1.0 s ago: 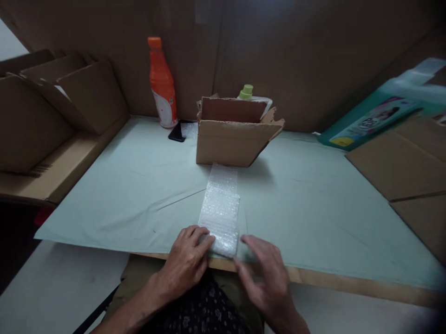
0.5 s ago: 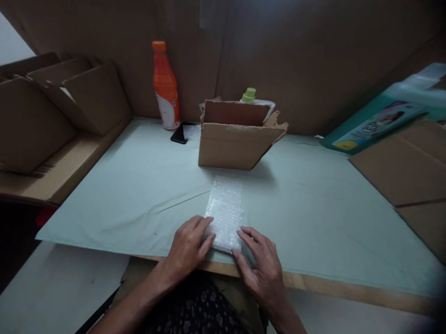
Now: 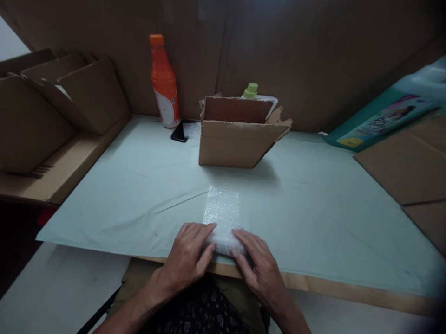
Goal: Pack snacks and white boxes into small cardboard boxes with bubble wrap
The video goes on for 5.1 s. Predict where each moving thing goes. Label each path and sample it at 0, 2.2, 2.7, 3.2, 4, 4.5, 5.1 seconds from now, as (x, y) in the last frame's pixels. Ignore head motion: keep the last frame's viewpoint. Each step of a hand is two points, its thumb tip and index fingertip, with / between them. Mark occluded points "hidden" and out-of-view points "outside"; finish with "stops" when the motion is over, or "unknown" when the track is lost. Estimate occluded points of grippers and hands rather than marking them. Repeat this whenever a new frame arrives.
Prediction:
cardboard box with red snack bags: (237, 135) (242, 139) (242, 138) (239, 139) (253, 154) (245, 170) (208, 166)
bubble wrap strip: (223, 223) (264, 129) (259, 132) (194, 124) (43, 106) stops
left hand: (210, 241)/(217, 224) (212, 153)/(217, 144) (211, 153)/(217, 144) (210, 154)/(217, 143) (222, 175)/(210, 148) (199, 187)/(185, 156) (165, 198)/(154, 181)
right hand: (237, 250)/(232, 233) (271, 126)/(278, 121) (262, 132)/(266, 132) unknown

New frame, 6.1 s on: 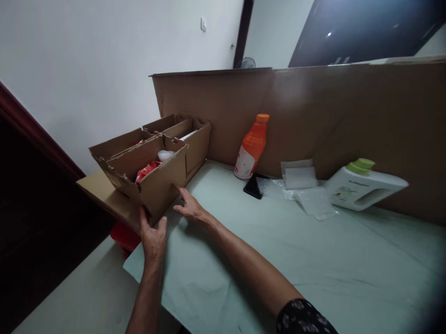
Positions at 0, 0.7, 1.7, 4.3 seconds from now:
left hand: (163, 214)/(144, 202) (264, 283)/(263, 261) (326, 323)/(331, 305) (259, 293)/(239, 267)
right hand: (172, 208)/(173, 185) (297, 294)/(286, 270) unknown

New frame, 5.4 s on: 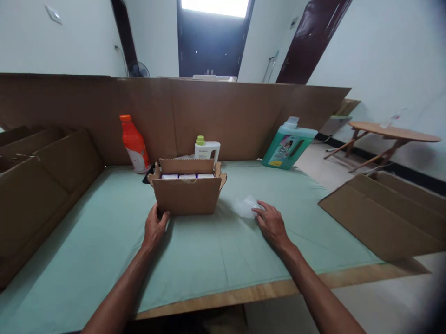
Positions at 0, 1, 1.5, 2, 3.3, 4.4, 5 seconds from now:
bubble wrap sheet: (247, 207) (199, 243) (190, 243) (197, 242) (197, 242) (200, 243) (204, 221)
left hand: (167, 211)/(163, 202) (173, 243)/(165, 224) (168, 251)/(170, 242) (166, 207)/(165, 197) (162, 205)/(164, 200) (165, 247)/(165, 240) (167, 224)/(176, 210)
right hand: (260, 215)/(254, 208) (237, 248)/(238, 241) (206, 257)/(202, 247) (208, 202)/(206, 195) (210, 202)/(210, 197) (229, 238)/(227, 235) (234, 216)/(231, 204)

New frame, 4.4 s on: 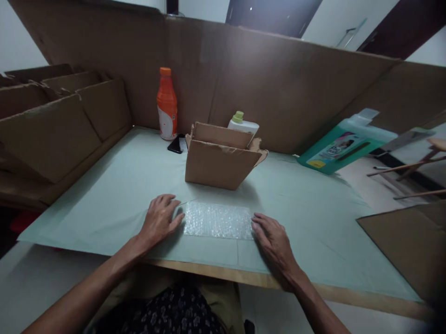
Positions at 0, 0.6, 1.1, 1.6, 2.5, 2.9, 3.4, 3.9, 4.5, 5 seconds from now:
cardboard box with white boxes: (220, 160) (220, 160) (220, 160) (226, 154) (231, 159) (208, 174) (137, 148) (130, 121) (124, 115) (126, 121)
bubble wrap sheet: (217, 221) (234, 201) (227, 144) (120, 109) stops
left hand: (183, 214)/(184, 208) (196, 193)/(209, 181) (197, 141)/(204, 145) (200, 136)/(204, 137) (216, 165)/(207, 147) (184, 194)/(172, 175) (133, 178)/(119, 167) (130, 146)/(124, 144) (131, 148)/(126, 142) (132, 151)/(127, 142)
right hand: (250, 224)/(246, 221) (270, 204)/(267, 191) (253, 150)/(248, 154) (267, 144)/(263, 146) (243, 174)/(249, 169) (225, 192)/(227, 189) (154, 169)/(161, 154) (134, 152)/(148, 138) (133, 148)/(140, 147) (136, 183)/(140, 171)

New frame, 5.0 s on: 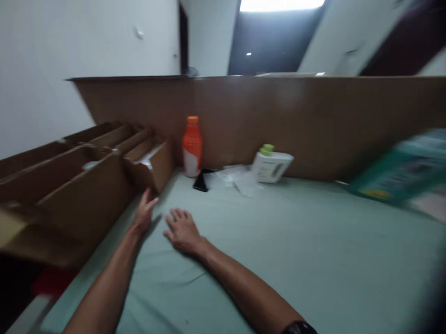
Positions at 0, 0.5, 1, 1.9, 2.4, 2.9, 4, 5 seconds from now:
cardboard box with red and pink snacks: hidden outside outside (290, 245) hidden hidden (251, 207) (252, 254)
small bubble wrap piece: (247, 185) (247, 185) (247, 185) (247, 185) (248, 186) (301, 222) (328, 239) (328, 239)
long bubble wrap strip: (222, 178) (222, 178) (222, 178) (222, 178) (222, 178) (222, 178) (222, 178) (232, 177)
right hand: (160, 234)/(163, 218) outside outside unknown

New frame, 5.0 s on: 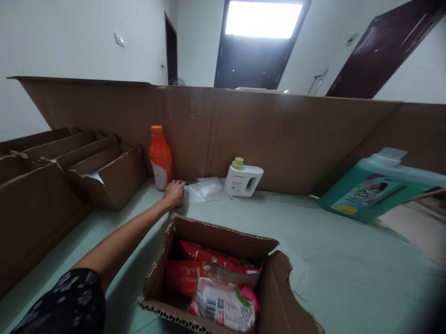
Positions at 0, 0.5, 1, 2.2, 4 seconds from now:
cardboard box with red and pink snacks: (220, 283) (210, 277) (205, 274) (226, 219) (226, 219)
long bubble wrap strip: (204, 191) (194, 185) hidden hidden outside
left hand: (185, 190)/(186, 186) (166, 185)/(167, 183) unknown

